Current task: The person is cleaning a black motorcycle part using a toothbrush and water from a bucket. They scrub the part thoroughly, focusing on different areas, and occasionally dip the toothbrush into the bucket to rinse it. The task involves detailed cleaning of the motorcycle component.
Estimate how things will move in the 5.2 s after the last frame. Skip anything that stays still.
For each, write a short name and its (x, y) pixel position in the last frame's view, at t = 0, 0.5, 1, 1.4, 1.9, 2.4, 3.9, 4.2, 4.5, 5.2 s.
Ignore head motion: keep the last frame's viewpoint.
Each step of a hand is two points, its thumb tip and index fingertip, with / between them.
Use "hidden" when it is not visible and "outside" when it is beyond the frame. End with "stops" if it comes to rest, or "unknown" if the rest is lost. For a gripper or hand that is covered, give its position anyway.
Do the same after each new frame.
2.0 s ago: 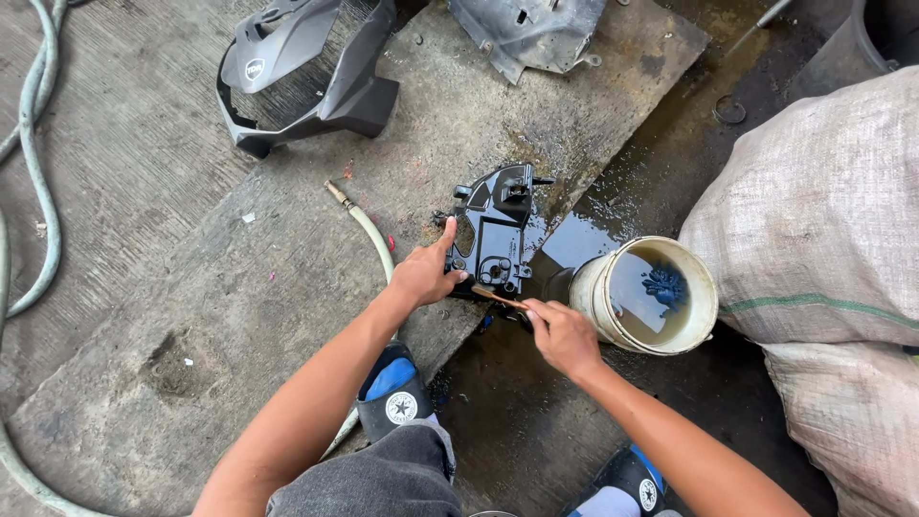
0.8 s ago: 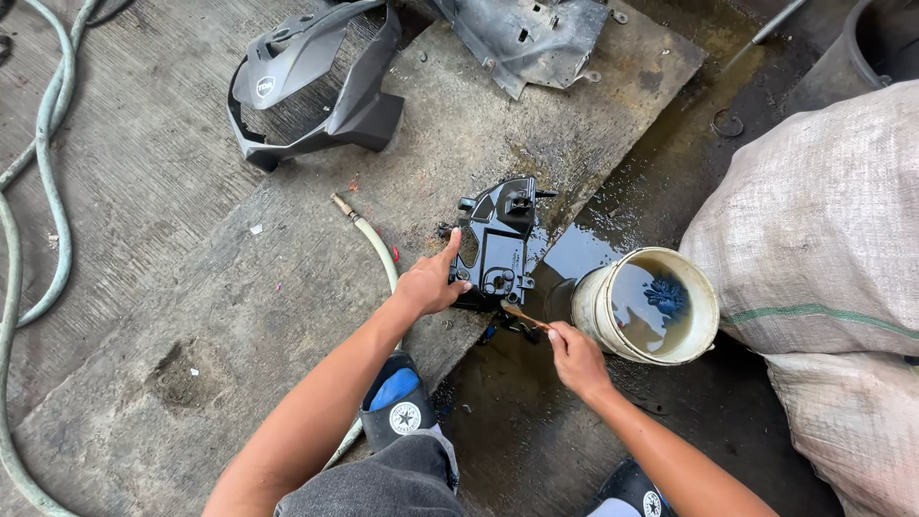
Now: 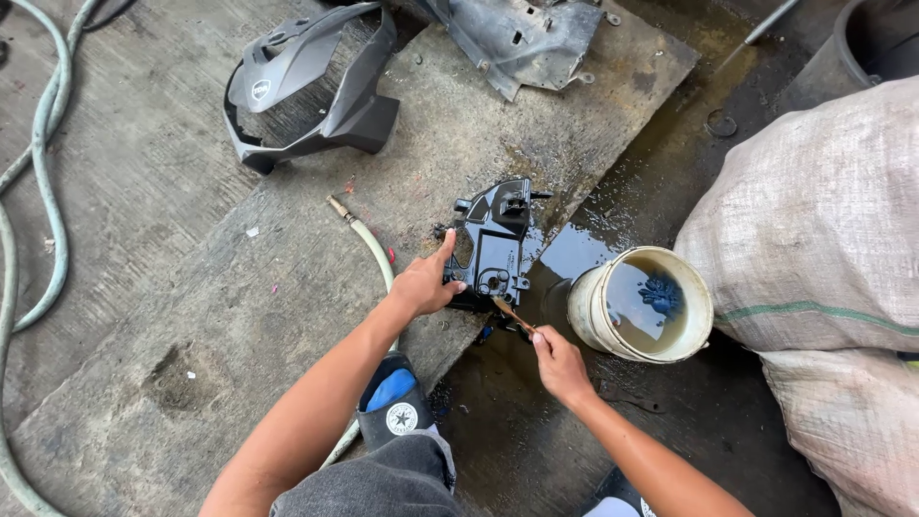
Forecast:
black plastic motorcycle part: (491, 247) (490, 241) (488, 240) (486, 241) (489, 240) (492, 245) (495, 245) (495, 245) (504, 235) (529, 235)
orange toothbrush: (520, 320) (527, 308) (522, 297) (521, 283) (528, 280) (522, 302) (591, 299) (654, 295) (640, 323) (617, 241)
left hand: (458, 287)/(448, 235) (458, 281)/(446, 231) (457, 281)/(445, 231) (459, 283)/(447, 231) (458, 281)/(446, 230) (459, 282)/(449, 231) (460, 282)/(450, 230) (463, 282)/(455, 227) (472, 250)/(459, 216) (507, 248)/(501, 230)
right hand: (538, 338)/(529, 339) (537, 335)/(527, 341) (534, 321)/(532, 333) (528, 308)/(520, 322) (538, 305)/(528, 322) (533, 328)/(521, 342) (613, 331)/(606, 320) (681, 316)/(673, 311) (663, 326)/(647, 325) (667, 245)/(649, 241)

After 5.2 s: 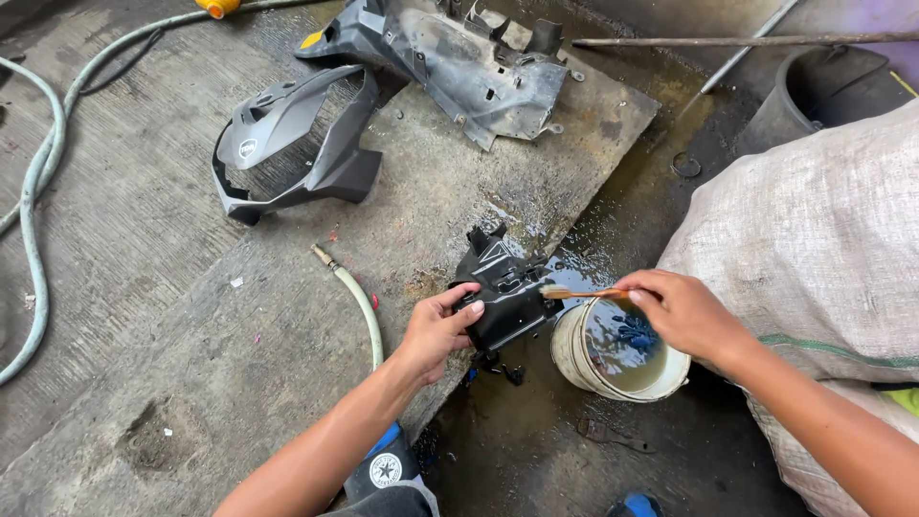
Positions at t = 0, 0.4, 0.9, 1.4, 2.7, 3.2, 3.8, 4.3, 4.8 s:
black plastic motorcycle part: (504, 292) (505, 291) (512, 289) (516, 285) (544, 289) (544, 288) (482, 328) stops
orange toothbrush: (587, 294) (554, 297) (587, 297) (570, 296) (568, 305) (596, 284) (572, 306) (553, 301) (556, 285)
left hand: (483, 306)/(477, 286) (483, 299)/(480, 284) (477, 281)/(477, 278) (498, 298)/(476, 287) (504, 360)/(526, 333) (539, 321)/(552, 302) (501, 287)/(511, 276) (511, 297)/(518, 287) (508, 289)/(515, 282)
right hand: (633, 297)/(616, 294) (599, 291)/(585, 293) (639, 317)/(617, 306) (618, 311)/(595, 299) (608, 311)/(590, 304) (635, 304)/(622, 290) (611, 307)/(607, 297) (588, 291)/(590, 288) (592, 273)/(592, 268)

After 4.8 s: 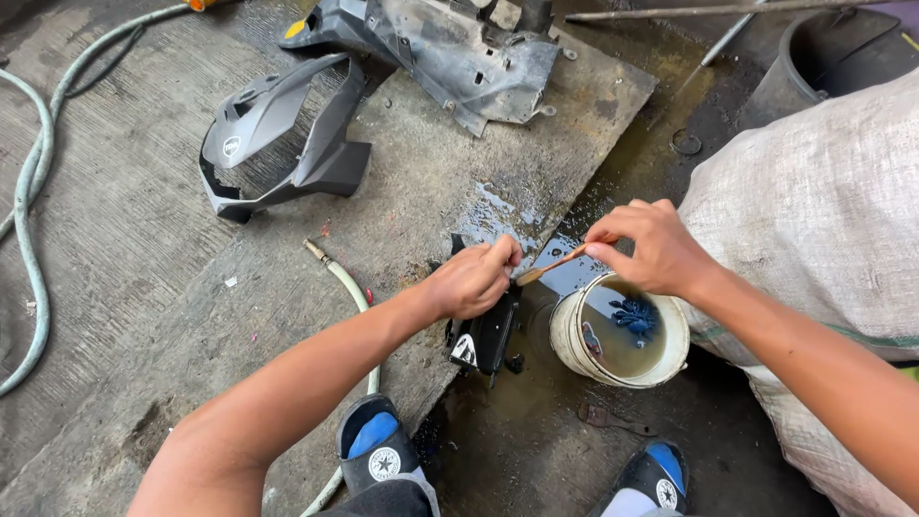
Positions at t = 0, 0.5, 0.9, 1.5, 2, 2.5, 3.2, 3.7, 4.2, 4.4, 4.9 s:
black plastic motorcycle part: (482, 313) (483, 309) (494, 316) (507, 349) (499, 347) (496, 330) stops
orange toothbrush: (554, 264) (524, 337) (545, 283) (599, 303) (615, 309) (562, 306) (535, 337) (541, 296) (537, 338) (535, 333) (536, 293)
left hand: (506, 270)/(513, 262) (504, 264)/(511, 254) (502, 258)/(509, 245) (522, 283)/(528, 266) (508, 294)/(513, 281) (508, 280)/(507, 272) (516, 275)/(518, 265) (526, 275)/(523, 264) (513, 286)/(497, 295) (510, 281)/(492, 291) (509, 272)/(507, 272)
right hand: (590, 250)/(591, 245) (550, 311)/(552, 308) (581, 270)/(577, 267) (643, 304)/(646, 295) (661, 310)/(661, 304) (602, 300)/(605, 293) (560, 315)/(573, 311) (573, 277)/(589, 280) (559, 313)/(576, 312) (561, 308)/(580, 306) (563, 276)/(583, 270)

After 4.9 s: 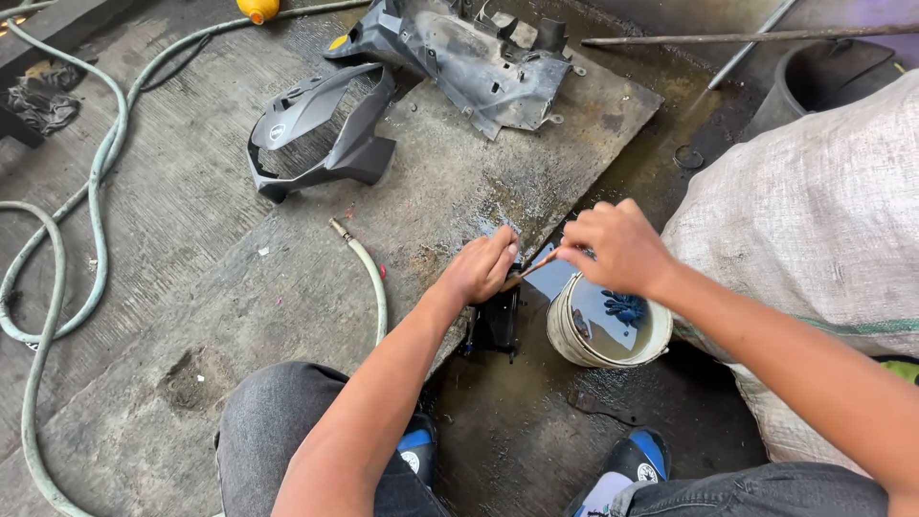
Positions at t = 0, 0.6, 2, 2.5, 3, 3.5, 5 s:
black plastic motorcycle part: (494, 306) (493, 307) (490, 309) (497, 309) (495, 311) (497, 309) (542, 279)
orange toothbrush: (534, 269) (538, 269) (544, 286) (556, 265) (539, 286) (531, 312) (600, 229)
left hand: (512, 249)/(511, 251) (511, 249)/(509, 256) (521, 252)/(517, 254) (523, 255)/(520, 258) (524, 257)/(522, 257) (524, 253)/(520, 256) (537, 264)/(505, 215)
right hand: (559, 253)/(577, 250) (563, 252)/(579, 251) (571, 270)/(585, 267) (579, 253)/(599, 251) (562, 266)/(577, 260) (553, 289)/(568, 281) (602, 257)/(610, 279)

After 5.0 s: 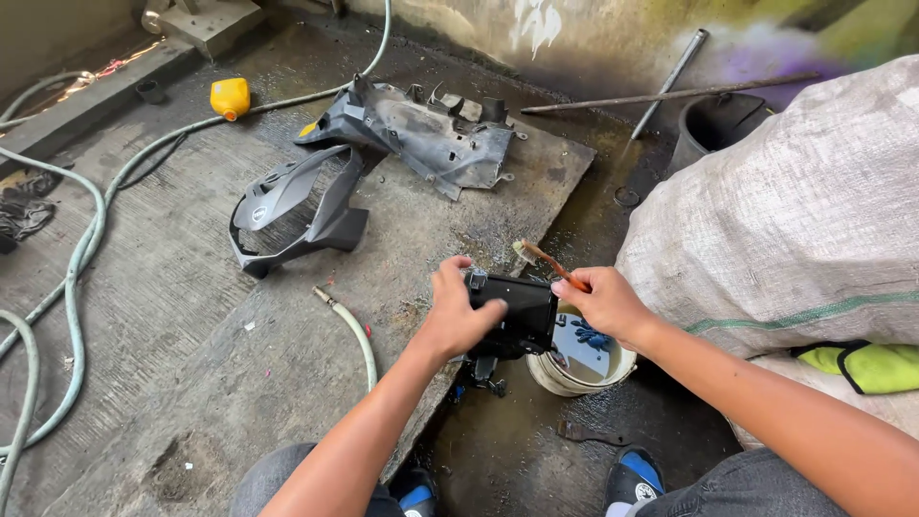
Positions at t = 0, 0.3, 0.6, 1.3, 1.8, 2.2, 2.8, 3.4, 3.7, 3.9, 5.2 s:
black plastic motorcycle part: (508, 316) (519, 324) (508, 319) (494, 315) (490, 291) (487, 282) (497, 296) (503, 301) (500, 301) (497, 299) (494, 295)
orange toothbrush: (553, 266) (538, 268) (558, 251) (599, 345) (558, 296) (553, 287) (546, 298) (536, 288) (543, 296) (541, 294) (539, 284)
left hand: (502, 302)/(469, 262) (520, 357)/(517, 280) (508, 349)/(505, 287) (501, 341)/(484, 292) (508, 309)/(471, 278) (508, 298)/(468, 272) (511, 314)/(480, 284) (517, 318)/(485, 290) (514, 317)/(484, 288) (511, 316)/(482, 289) (506, 312)/(483, 281)
right hand: (558, 290)/(568, 308) (545, 289)/(560, 307) (582, 282)/(587, 270) (621, 350)/(614, 349) (596, 327)/(576, 303) (596, 315)/(575, 295) (581, 323)/(564, 308) (567, 311)/(550, 297) (577, 320)/(559, 305) (578, 321)/(561, 308) (574, 306)/(553, 299)

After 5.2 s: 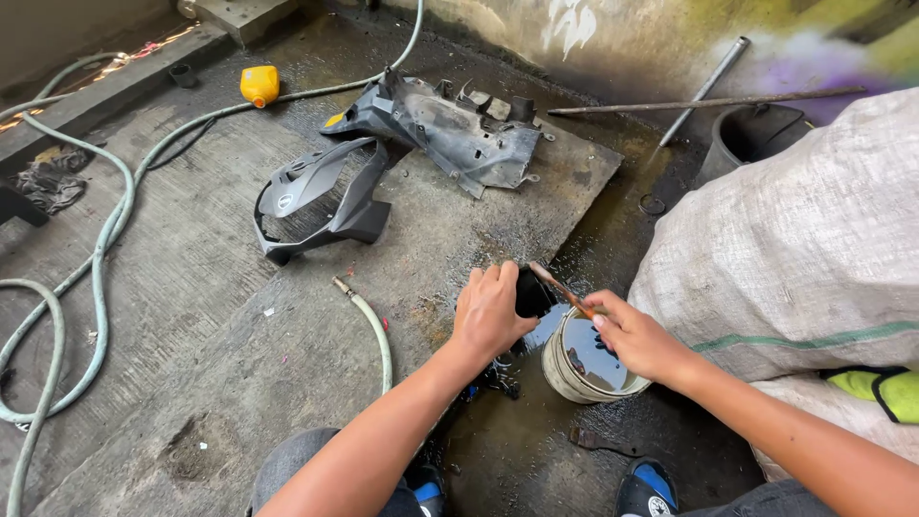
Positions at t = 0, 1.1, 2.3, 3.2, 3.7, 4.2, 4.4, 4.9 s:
black plastic motorcycle part: (520, 302) (546, 319) (528, 312) (531, 311) (537, 316) (526, 308) stops
orange toothbrush: (566, 293) (571, 295) (587, 296) (579, 303) (594, 298) (588, 310) (580, 297) (594, 304)
left hand: (531, 319)/(510, 286) (545, 347)/(525, 299) (535, 335)/(516, 288) (537, 337)/(518, 289) (542, 345)/(524, 296) (532, 336)/(515, 287) (533, 338)/(515, 291) (529, 332)/(509, 285)
right hand: (602, 318)/(579, 309) (612, 305)/(591, 301) (623, 298)/(632, 317) (619, 298)/(632, 316) (632, 290)/(634, 308) (626, 300)/(639, 320) (621, 293)/(632, 309) (635, 296)/(643, 309)

